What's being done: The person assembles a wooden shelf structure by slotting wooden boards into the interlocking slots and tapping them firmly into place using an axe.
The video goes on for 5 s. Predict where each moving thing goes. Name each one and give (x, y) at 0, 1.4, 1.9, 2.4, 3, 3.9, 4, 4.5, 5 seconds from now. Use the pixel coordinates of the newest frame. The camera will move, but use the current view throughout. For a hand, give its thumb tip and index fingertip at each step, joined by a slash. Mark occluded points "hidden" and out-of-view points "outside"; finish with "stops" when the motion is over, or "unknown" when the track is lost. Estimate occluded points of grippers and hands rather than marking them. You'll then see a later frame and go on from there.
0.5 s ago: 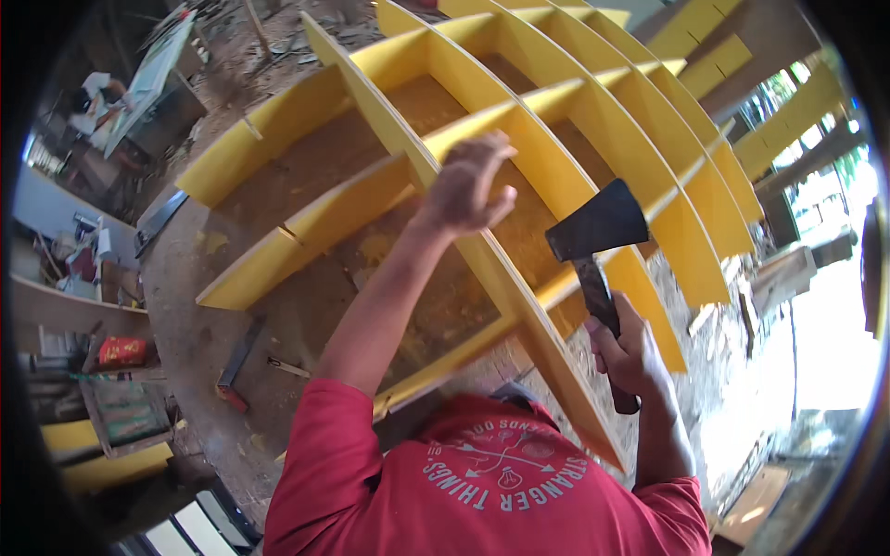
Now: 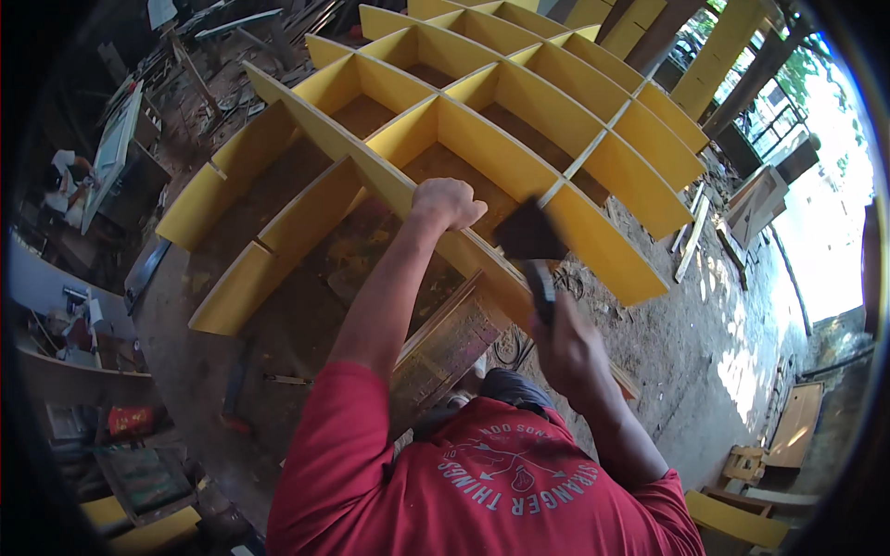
axe with dark head and handle: (538, 271) (523, 279) (517, 280) (525, 297) (517, 297) (541, 321) (537, 320) (608, 302) (544, 299)
left hand: (476, 206)/(462, 207) (479, 200)/(467, 202) (482, 202)/(469, 203) (482, 204)/(469, 204) (472, 194)/(468, 196) (457, 342)/(465, 320) (457, 341)/(461, 329) (464, 216)/(456, 198) (486, 214)/(476, 209)
right hand: (535, 321)/(552, 305) (511, 305)/(527, 308) (511, 311)/(529, 310) (518, 328)/(536, 326) (507, 329)/(526, 329) (519, 337)/(537, 337) (520, 335)/(538, 334) (570, 328)/(580, 318) (534, 338)/(548, 331)

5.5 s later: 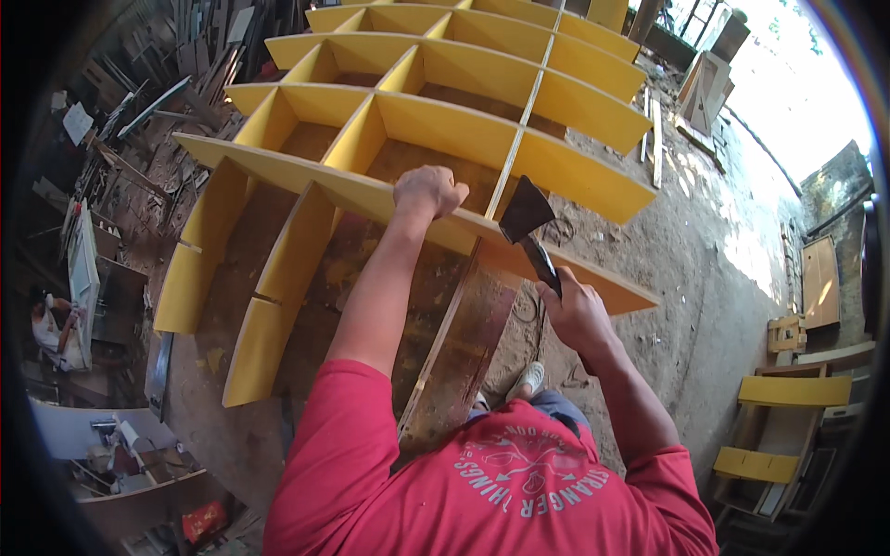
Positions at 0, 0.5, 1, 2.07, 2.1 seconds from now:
axe with dark head and handle: (537, 252) (515, 238) (505, 237) (398, 103) (379, 109)
left hand: (458, 192)/(447, 193) (451, 179)/(447, 182) (449, 169)/(447, 177) (459, 185)/(454, 188) (463, 186)/(457, 190)
right hand: (543, 286)/(558, 284) (523, 265)/(537, 259) (513, 266)/(530, 265) (418, 136)/(426, 127) (402, 125)/(410, 114)

